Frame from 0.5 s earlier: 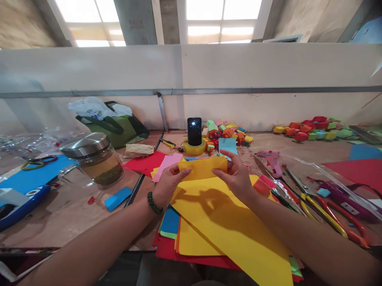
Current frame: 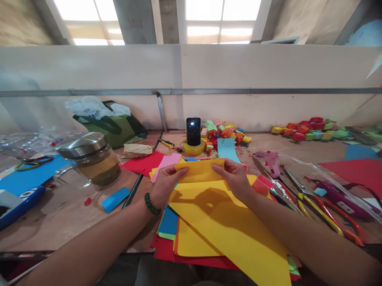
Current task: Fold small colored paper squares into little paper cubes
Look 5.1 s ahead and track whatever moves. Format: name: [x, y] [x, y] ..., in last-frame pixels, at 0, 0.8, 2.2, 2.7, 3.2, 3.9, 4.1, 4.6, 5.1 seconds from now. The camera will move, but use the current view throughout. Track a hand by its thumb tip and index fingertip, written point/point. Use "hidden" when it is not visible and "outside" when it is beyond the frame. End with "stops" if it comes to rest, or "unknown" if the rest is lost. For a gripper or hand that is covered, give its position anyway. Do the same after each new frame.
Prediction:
small yellow paper square: [200, 171] [201, 171] [199, 179] [200, 188] [199, 193] [197, 196] [199, 196] [203, 194] [199, 193]
left hand: [191, 169]/[191, 167] [185, 168]/[184, 170] [190, 181]/[185, 180] [189, 189]/[196, 183] [183, 203]/[201, 207] [187, 214]/[194, 212] [186, 217]/[194, 214] [165, 216]/[179, 214] [186, 214]/[192, 208]
right hand: [212, 166]/[212, 166] [215, 164]/[214, 166] [211, 178]/[211, 169] [214, 188]/[208, 174] [209, 199]/[200, 202] [209, 207]/[208, 210] [211, 208]/[212, 211] [235, 207]/[232, 212] [211, 210]/[205, 209]

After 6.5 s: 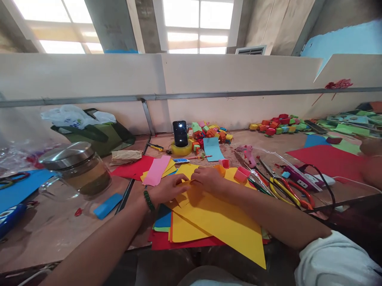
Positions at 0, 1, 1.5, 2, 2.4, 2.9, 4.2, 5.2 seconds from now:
small yellow paper square: [186, 183] [187, 184] [189, 177] [189, 180] [189, 185] [191, 188] [191, 195] [198, 189]
left hand: [190, 186]/[185, 188] [184, 167]/[185, 180] [184, 171]/[183, 178] [184, 170]/[182, 178] [183, 169]/[178, 179] [185, 170]/[178, 183] [189, 187]/[190, 177] [193, 198]/[203, 197]
right hand: [190, 182]/[193, 183] [190, 177]/[189, 161] [193, 170]/[197, 154] [193, 172]/[194, 160] [190, 175]/[191, 164] [191, 173]/[191, 162] [194, 174]/[191, 165] [197, 179]/[193, 165]

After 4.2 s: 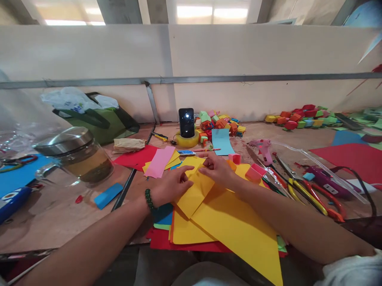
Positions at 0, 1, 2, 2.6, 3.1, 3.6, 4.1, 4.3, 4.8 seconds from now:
small yellow paper square: [195, 191] [203, 184] [208, 179] [205, 181] [205, 187] [202, 186] [197, 185] [194, 185] [192, 184]
left hand: [194, 182]/[195, 171] [197, 194]/[208, 194] [195, 193]/[207, 194] [195, 193]/[207, 194] [181, 208]/[193, 212] unknown
right hand: [200, 168]/[197, 157] [203, 173]/[199, 157] [213, 187]/[202, 161] [210, 183]/[202, 154] [212, 187]/[204, 160] [213, 187]/[204, 164] [199, 179]/[197, 162] [200, 179]/[197, 162] [201, 180]/[202, 170]

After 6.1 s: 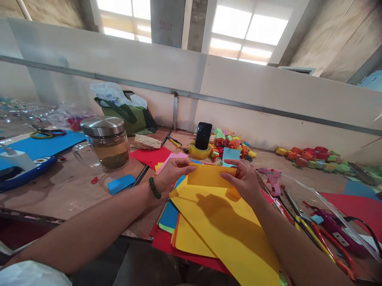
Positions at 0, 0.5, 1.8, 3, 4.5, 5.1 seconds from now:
small yellow paper square: [209, 176] [210, 176] [199, 192] [201, 195] [205, 171] [213, 175]
left hand: [199, 168]/[196, 168] [200, 169]/[194, 172] [184, 201]/[190, 197] [182, 213]/[181, 192] [203, 175]/[206, 177] unknown
right hand: [220, 172]/[223, 162] [223, 169]/[223, 161] [201, 207]/[187, 206] [223, 210]/[221, 221] [211, 185]/[211, 185] [211, 180]/[208, 185]

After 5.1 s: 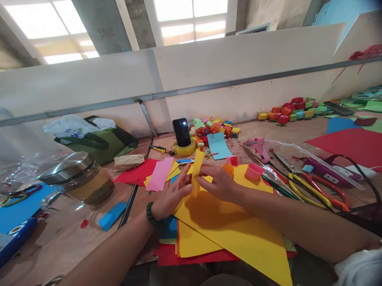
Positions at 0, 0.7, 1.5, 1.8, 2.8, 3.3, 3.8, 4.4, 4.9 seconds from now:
small yellow paper square: [197, 172] [188, 179] [188, 173] [186, 172] [192, 165] [192, 164] [192, 170] [191, 172] [193, 175]
right hand: [197, 178]/[195, 184] [189, 188]/[198, 191] [203, 166]/[204, 162] [202, 189]/[188, 179] [201, 169]/[203, 170] [202, 169]/[203, 162] [202, 166]/[203, 161] [201, 166]/[203, 163] [202, 170]/[205, 166]

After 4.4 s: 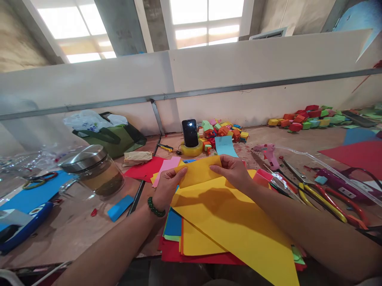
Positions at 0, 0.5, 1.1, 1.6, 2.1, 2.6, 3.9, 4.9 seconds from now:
small yellow paper square: [199, 172] [200, 175] [203, 188] [200, 191] [201, 193] [207, 191] [204, 191] [203, 195]
left hand: [189, 169]/[191, 173] [191, 171]/[188, 181] [194, 191]/[199, 190] [177, 200]/[200, 202] [180, 200]/[200, 205] [187, 206]/[201, 205] [180, 213]/[179, 220] [195, 209]/[192, 219]
right hand: [209, 167]/[211, 164] [210, 171]/[212, 168] [215, 187]/[205, 172] [214, 196]/[200, 201] [211, 200]/[208, 206] [229, 196]/[229, 203] [234, 198]/[229, 203] [221, 203]/[217, 210]

